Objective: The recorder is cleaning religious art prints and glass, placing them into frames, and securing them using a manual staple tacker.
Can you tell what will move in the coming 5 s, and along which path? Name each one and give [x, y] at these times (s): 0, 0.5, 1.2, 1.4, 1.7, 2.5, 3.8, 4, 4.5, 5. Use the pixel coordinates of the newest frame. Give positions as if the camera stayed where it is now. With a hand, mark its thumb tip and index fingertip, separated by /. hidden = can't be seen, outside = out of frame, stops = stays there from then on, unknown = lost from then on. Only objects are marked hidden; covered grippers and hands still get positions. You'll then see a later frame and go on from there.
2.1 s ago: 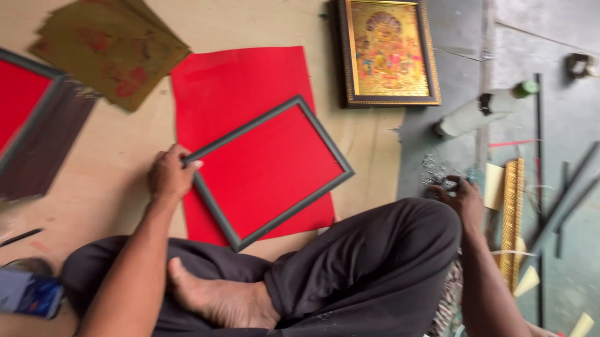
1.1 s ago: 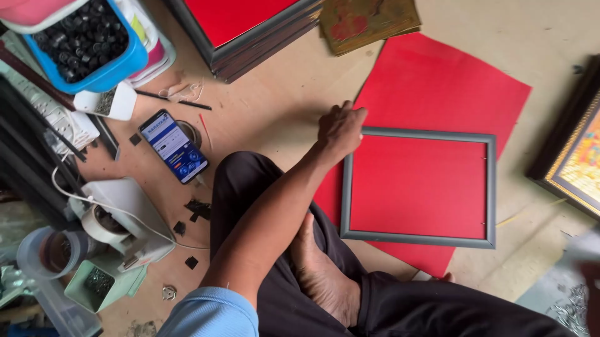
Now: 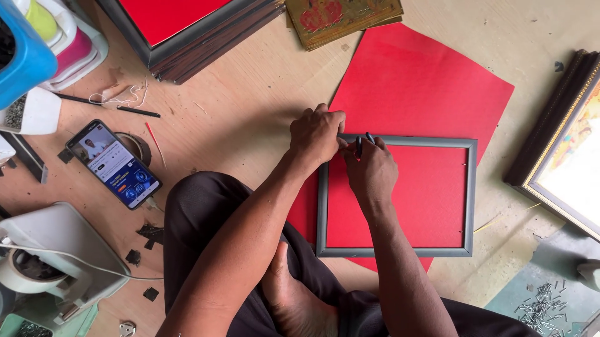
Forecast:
dark picture frame with red backing: [397, 197] [399, 198] [402, 197] [401, 198] [402, 196] [404, 204] [384, 204] [388, 206] [386, 206] [374, 206]
black-handled pliers: [362, 146] [391, 119] [356, 127] [356, 131] [356, 129] [487, 202] outside outside outside [567, 283]
left hand: [344, 143]/[336, 130] [343, 147]/[334, 133] [343, 146]/[335, 128] [343, 144]/[335, 126] [343, 143]/[335, 125] [349, 146]/[337, 130] [431, 193]/[455, 179] [434, 193]/[456, 180] [432, 193]/[455, 180] [441, 186]/[451, 166]
right hand: [344, 152]/[354, 151] [392, 112]/[381, 90] [364, 158]/[381, 96] [358, 171]/[384, 96] [357, 162]/[369, 95] [526, 192]/[527, 164] outside outside outside [537, 272]/[543, 269]

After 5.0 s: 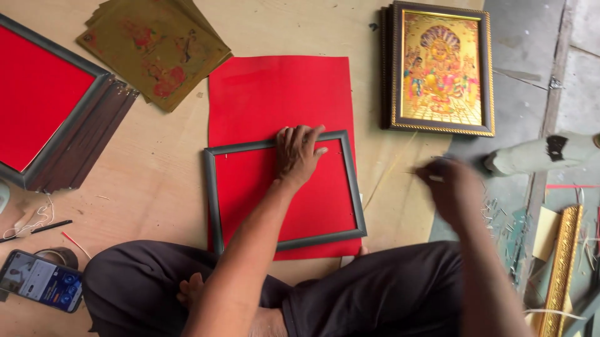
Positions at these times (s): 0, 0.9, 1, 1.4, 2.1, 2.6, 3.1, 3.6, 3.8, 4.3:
dark picture frame with red backing: [284, 193] [285, 194] [285, 194] [285, 193] [284, 193] [286, 193] [285, 194] [304, 189] [292, 194] [293, 194]
black-handled pliers: [441, 170] [345, 143] [344, 142] [353, 133] [334, 122] [330, 122] [327, 122] [387, 118] [464, 148] [514, 226]
left hand: [325, 149]/[322, 130] [324, 140]/[322, 131] [325, 140]/[322, 132] [329, 141]/[318, 132] [327, 138]/[321, 135] [325, 140]/[319, 134] [325, 140]/[317, 135] [304, 163]/[304, 147] [299, 165]/[298, 144] [300, 165]/[297, 147]
right hand: [417, 174]/[424, 170] [331, 147]/[339, 150] [330, 146]/[338, 148] [345, 134]/[341, 130] [343, 117]/[332, 95] [337, 137]/[330, 93] [328, 139]/[333, 87] [404, 114]/[424, 77] [470, 118]/[462, 97] [486, 228]/[499, 225]

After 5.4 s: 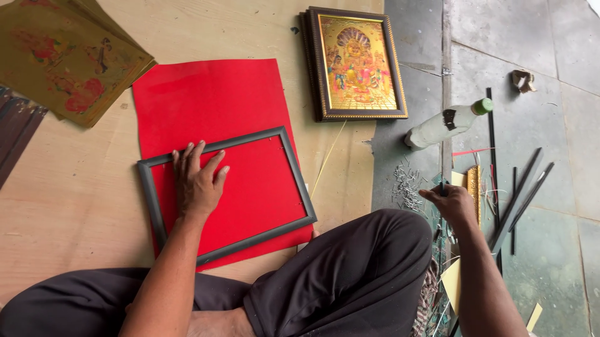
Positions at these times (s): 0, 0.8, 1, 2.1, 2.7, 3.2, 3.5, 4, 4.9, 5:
dark picture frame with red backing: [227, 198] [219, 205] [215, 202] [215, 205] [216, 202] [216, 200] [220, 199] [239, 207] [243, 216] [242, 212]
black-handled pliers: [442, 189] [233, 156] [229, 160] [226, 146] [196, 142] [188, 143] [191, 141] [302, 151] [312, 226] [311, 224]
left hand: [229, 168]/[222, 153] [200, 161]/[195, 151] [196, 159]/[192, 150] [206, 160]/[196, 153] [203, 159]/[195, 153] [202, 158]/[194, 153] [206, 156]/[198, 152] [218, 163]/[205, 144] [190, 229]/[156, 226] [178, 220]/[149, 219]
right hand: [421, 194]/[429, 198] [217, 168]/[229, 165] [216, 166]/[224, 164] [214, 135]/[201, 128] [202, 148]/[189, 113] [201, 166]/[192, 107] [199, 155]/[185, 112] [317, 135]/[321, 106] [306, 199]/[295, 191] [308, 199]/[296, 191]

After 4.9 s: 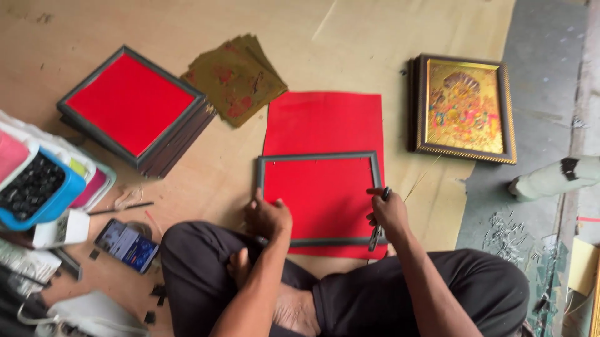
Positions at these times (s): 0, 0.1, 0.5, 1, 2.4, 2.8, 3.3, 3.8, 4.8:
dark picture frame with red backing: [321, 199] [321, 196] [322, 177] [325, 195] [323, 193] [336, 198] [328, 192] [323, 191] [320, 190]
black-handled pliers: [378, 225] [377, 223] [358, 257] hidden [548, 250] [529, 217] [312, 169] [291, 156] [277, 131]
left hand: [279, 199]/[257, 189] [272, 189]/[254, 182] [297, 123]/[294, 114] [302, 146]/[297, 136] [285, 152]/[276, 148] [286, 156]/[279, 155] [280, 155]/[274, 150] stops
right hand: [378, 199]/[369, 191] [380, 199]/[370, 191] [362, 227]/[351, 218] [527, 264]/[516, 249] [515, 242]/[524, 254] [491, 201]/[502, 205] [300, 176]/[309, 177] [283, 162]/[291, 161] [288, 128]/[275, 117]

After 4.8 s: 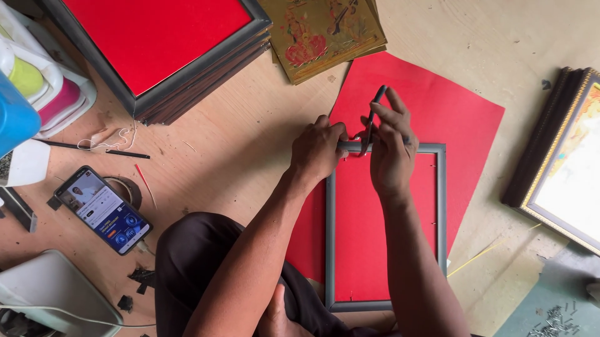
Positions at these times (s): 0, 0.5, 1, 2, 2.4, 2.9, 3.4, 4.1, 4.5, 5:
dark picture frame with red backing: [386, 227] [390, 228] [390, 230] [372, 236] [359, 221] [362, 228] [355, 228] stops
black-handled pliers: [368, 129] [360, 138] [360, 136] outside outside [560, 305] [391, 180] [378, 168] [379, 164] [395, 161]
left hand: [346, 154]/[341, 141] [345, 153]/[338, 138] [344, 152]/[338, 140] [378, 161]/[368, 154] [373, 153]/[364, 145] [368, 158]/[366, 148] [358, 155]/[357, 145] stops
right hand: [387, 130]/[376, 106] [365, 167]/[377, 103] [357, 159]/[367, 107] outside outside [525, 294]/[528, 292] [373, 181]/[378, 181] [362, 168]/[368, 170] [360, 164]/[367, 169] [382, 155]/[385, 152]

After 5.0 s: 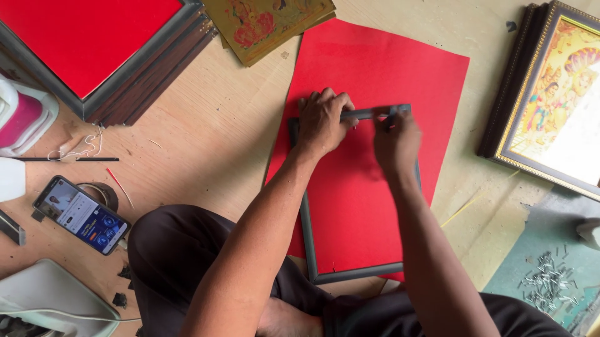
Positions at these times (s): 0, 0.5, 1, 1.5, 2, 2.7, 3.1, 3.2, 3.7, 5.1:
dark picture frame with red backing: [358, 194] [355, 198] [358, 197] [347, 194] [351, 197] [366, 195] [361, 203] [359, 204] [353, 202] [347, 208]
black-handled pliers: [392, 118] [376, 102] [364, 105] [341, 102] [343, 105] outside [595, 312] [593, 313] [549, 230] [421, 103]
left hand: [356, 120]/[349, 111] [352, 125]/[345, 114] [352, 124]/[346, 112] [336, 123]/[330, 108] [340, 118]/[329, 112] [392, 123]/[382, 112] [385, 126]/[384, 115] [381, 127]/[381, 116] [376, 126]/[375, 115] [379, 126]/[372, 115]
right hand: [378, 114]/[380, 111] [392, 86]/[383, 60] [378, 127]/[372, 64] [345, 132]/[357, 58] [353, 114]/[351, 71] [597, 304]/outside [563, 298]/[569, 301] [564, 300]/[569, 303] [506, 224]/[515, 222] [432, 92]/[426, 63]

